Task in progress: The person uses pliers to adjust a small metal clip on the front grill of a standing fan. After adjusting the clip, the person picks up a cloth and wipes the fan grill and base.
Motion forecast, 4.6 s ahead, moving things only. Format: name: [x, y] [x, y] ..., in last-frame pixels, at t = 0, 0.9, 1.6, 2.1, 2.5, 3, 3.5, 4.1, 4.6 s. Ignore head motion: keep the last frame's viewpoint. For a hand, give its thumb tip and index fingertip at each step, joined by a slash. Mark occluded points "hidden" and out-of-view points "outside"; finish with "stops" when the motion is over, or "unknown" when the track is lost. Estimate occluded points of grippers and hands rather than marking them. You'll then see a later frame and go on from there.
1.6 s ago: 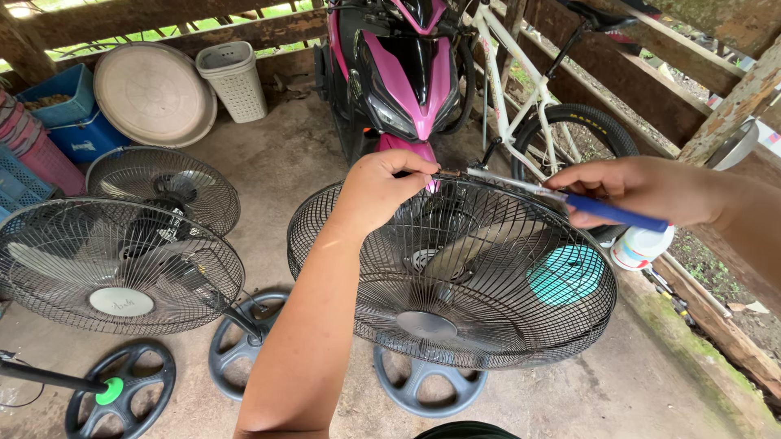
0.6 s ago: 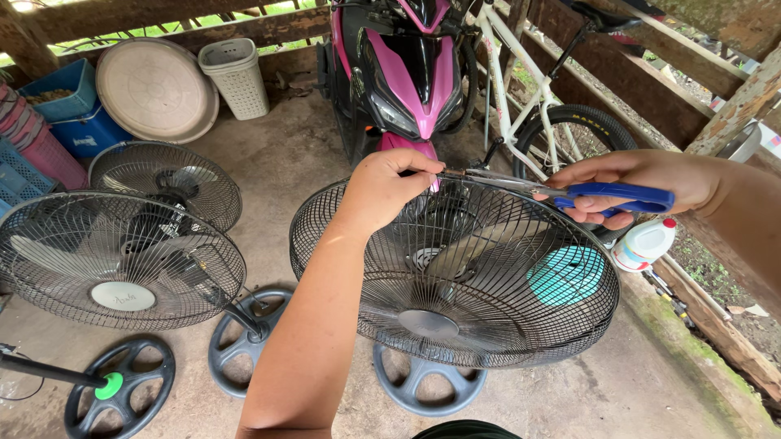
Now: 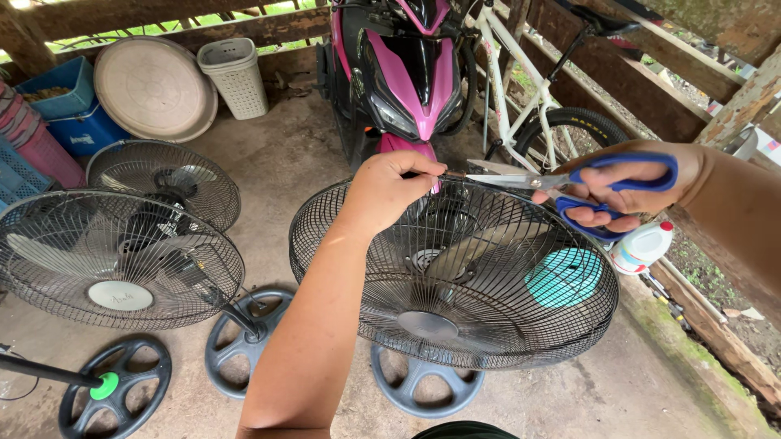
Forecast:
blue-handled scissors: [559, 184] [569, 199] [563, 198] [558, 187] [544, 190] [566, 197] [562, 200] [560, 194] [547, 195]
right hand: [597, 191]/[544, 203] [569, 227]/[544, 191] [574, 210]/[539, 196] [585, 186]/[536, 206] [570, 219]/[538, 179] [563, 225]/[542, 185] [569, 216]/[539, 196] [565, 207]/[532, 202] [578, 229]/[542, 180]

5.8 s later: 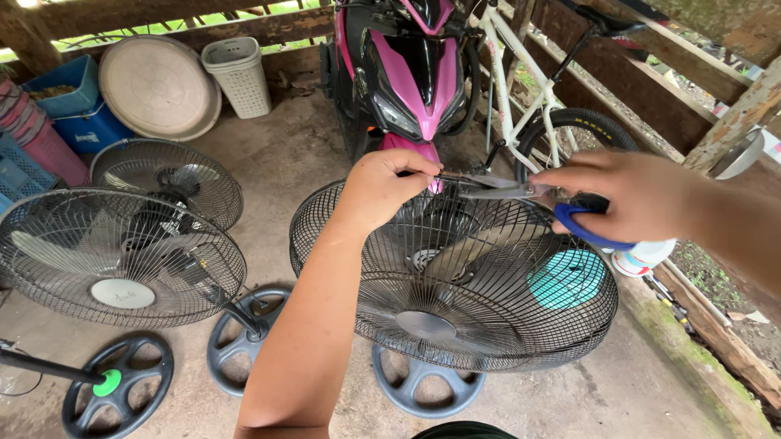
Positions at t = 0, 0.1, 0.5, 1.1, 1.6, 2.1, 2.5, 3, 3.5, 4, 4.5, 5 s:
blue-handled scissors: [543, 193] [541, 190] [556, 200] [562, 194] [560, 190] [562, 189] [560, 187] [560, 183] [546, 189] [562, 194] [566, 186] [562, 186]
right hand: [559, 230]/[529, 183] [567, 215]/[531, 177] [571, 231]/[550, 194] [579, 201]/[539, 199] [581, 194]/[535, 201] [586, 190]/[540, 207] [600, 207]/[540, 203] [584, 170]/[533, 205] [572, 217]/[530, 175] [562, 215]/[544, 190] [587, 188]/[542, 203] [588, 191]/[536, 206]

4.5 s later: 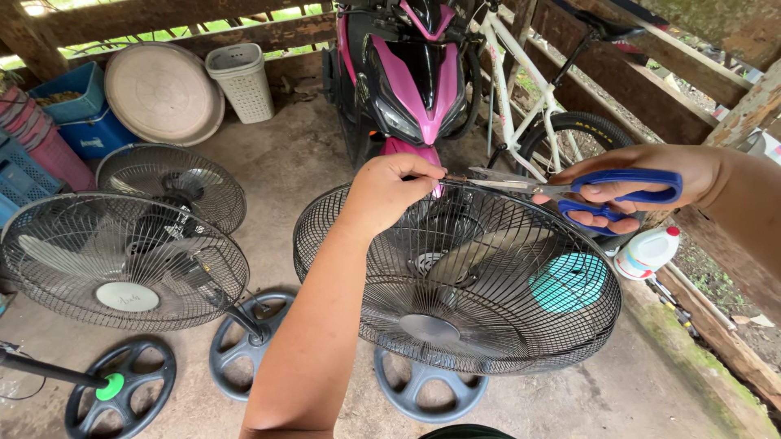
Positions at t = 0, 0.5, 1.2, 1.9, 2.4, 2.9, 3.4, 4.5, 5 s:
blue-handled scissors: [564, 190] [560, 191] [557, 203] [559, 184] [560, 188] [555, 189] [542, 200] [559, 194] [544, 185]
right hand: [584, 193]/[541, 208] [586, 196]/[534, 210] [560, 230]/[537, 196] [588, 180]/[540, 209] [586, 187]/[541, 213] [585, 176]/[538, 214] [567, 229]/[527, 185] [575, 201]/[535, 204] [580, 204]/[536, 171]

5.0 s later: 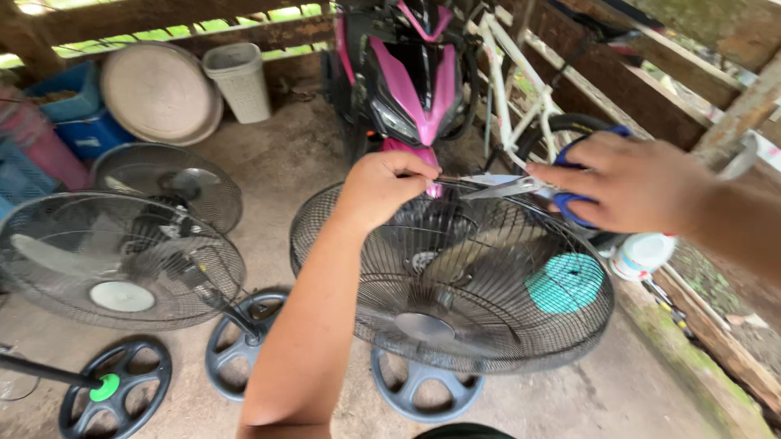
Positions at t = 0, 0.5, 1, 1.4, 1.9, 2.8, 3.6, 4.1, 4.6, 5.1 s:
blue-handled scissors: [542, 185] [546, 196] [546, 197] [539, 202] [546, 191] [540, 191] [557, 197] [556, 198] [556, 197] [546, 193]
right hand: [578, 204]/[534, 171] [551, 232]/[522, 184] [549, 235]/[530, 197] [554, 216]/[529, 201] [567, 188]/[527, 214] [563, 218]/[526, 175] [567, 216]/[538, 204] [578, 210]/[538, 195] [573, 208]/[535, 208] [569, 230]/[533, 184]

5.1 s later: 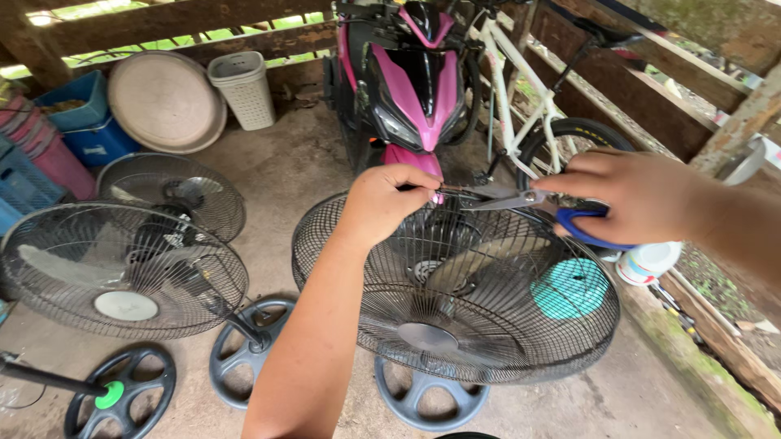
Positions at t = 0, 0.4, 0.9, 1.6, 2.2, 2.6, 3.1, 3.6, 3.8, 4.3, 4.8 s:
right hand: [567, 235]/[530, 190] [559, 249]/[530, 197] [581, 190]/[536, 224] [578, 181]/[535, 228] [567, 230]/[526, 185] [560, 229]/[539, 213] [573, 216]/[531, 212] [572, 222]/[532, 212] [571, 212]/[529, 211] [571, 232]/[536, 188] [563, 239]/[541, 199]

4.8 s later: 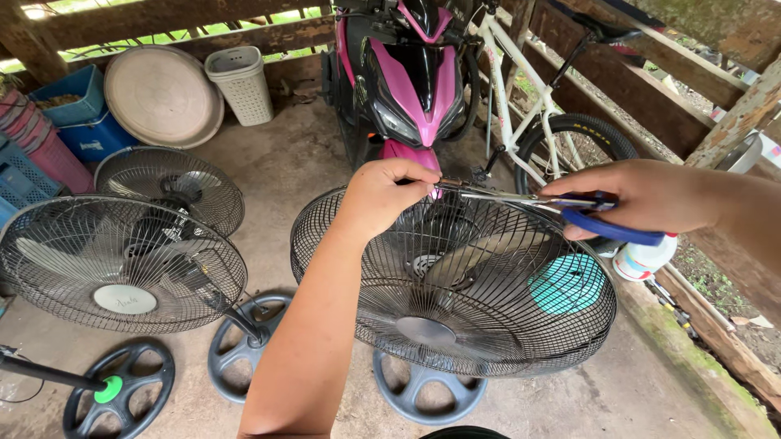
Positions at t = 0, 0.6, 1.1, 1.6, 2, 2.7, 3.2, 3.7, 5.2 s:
right hand: [562, 237]/[540, 197] [573, 215]/[532, 215] [576, 211]/[537, 214] [577, 209]/[535, 216] [579, 204]/[535, 212] [557, 233]/[533, 201] [555, 240]/[533, 199] [556, 236]/[527, 201] [584, 183]/[538, 221]

